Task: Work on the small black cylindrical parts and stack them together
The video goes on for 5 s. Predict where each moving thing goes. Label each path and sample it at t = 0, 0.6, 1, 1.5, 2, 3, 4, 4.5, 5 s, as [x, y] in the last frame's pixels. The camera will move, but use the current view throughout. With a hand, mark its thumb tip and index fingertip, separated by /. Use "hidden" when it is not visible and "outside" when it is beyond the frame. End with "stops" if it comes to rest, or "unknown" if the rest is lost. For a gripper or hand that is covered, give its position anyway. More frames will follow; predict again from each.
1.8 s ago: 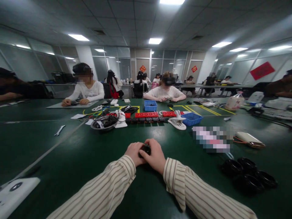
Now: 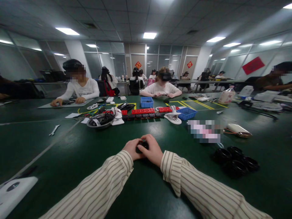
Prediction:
left hand: [144, 155]/[143, 143] [143, 155]/[142, 149] [147, 156]/[143, 145] [144, 155]/[142, 149] [147, 156]/[143, 143] [144, 155]/[144, 144] [143, 154]/[143, 142] [142, 156]/[144, 149] [143, 154]/[143, 145]
right hand: [140, 146]/[141, 141] [144, 148]/[141, 148] [142, 144]/[142, 143] [144, 148]/[141, 149] [142, 143]/[142, 143] [141, 145]/[140, 145] [140, 146]/[141, 144] [144, 148]/[140, 148] [140, 146]/[141, 145]

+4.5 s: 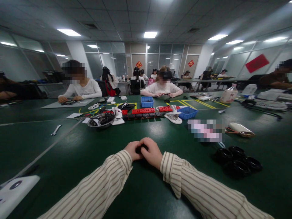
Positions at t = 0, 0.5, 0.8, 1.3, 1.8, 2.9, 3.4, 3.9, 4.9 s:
left hand: [142, 155]/[144, 149] [143, 154]/[143, 145] [142, 154]/[142, 149] [143, 155]/[143, 145] [142, 156]/[142, 148] [143, 156]/[142, 149] [145, 154]/[141, 147] [142, 153]/[141, 147] [144, 154]/[136, 137]
right hand: [143, 148]/[140, 148] [139, 146]/[140, 145] [141, 148]/[139, 148] [141, 148]/[139, 145] [140, 148]/[139, 147] [143, 151]/[138, 149] [140, 146]/[141, 145] [139, 148]/[141, 145] [148, 139]/[151, 134]

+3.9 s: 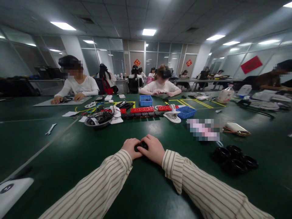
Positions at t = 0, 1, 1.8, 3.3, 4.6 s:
black cylindrical ring: [142, 145] hidden [266, 210] [251, 174] [251, 174]
small black cylindrical core: hidden [150, 153] [150, 153] [146, 144] outside
left hand: [142, 152]/[141, 146] [143, 154]/[136, 137] [140, 159]/[137, 144] stops
right hand: [139, 148]/[141, 144] [148, 139]/[151, 134] [264, 216]/[254, 197] [148, 143]/[145, 138] [285, 177]/[291, 177]

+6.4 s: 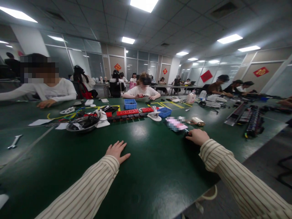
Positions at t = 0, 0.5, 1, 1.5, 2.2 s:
black cylindrical part: [189, 134] [168, 153] [126, 137] [125, 132] [124, 136]
left hand: [129, 153]/[126, 143] [129, 154]/[126, 143] [118, 147]/[120, 139] [124, 140]/[125, 130] [123, 139]/[124, 136]
right hand: [187, 136]/[189, 136] [170, 156]/[169, 156] [125, 139]/[124, 137] [126, 132]/[126, 133] [124, 136]/[122, 131]

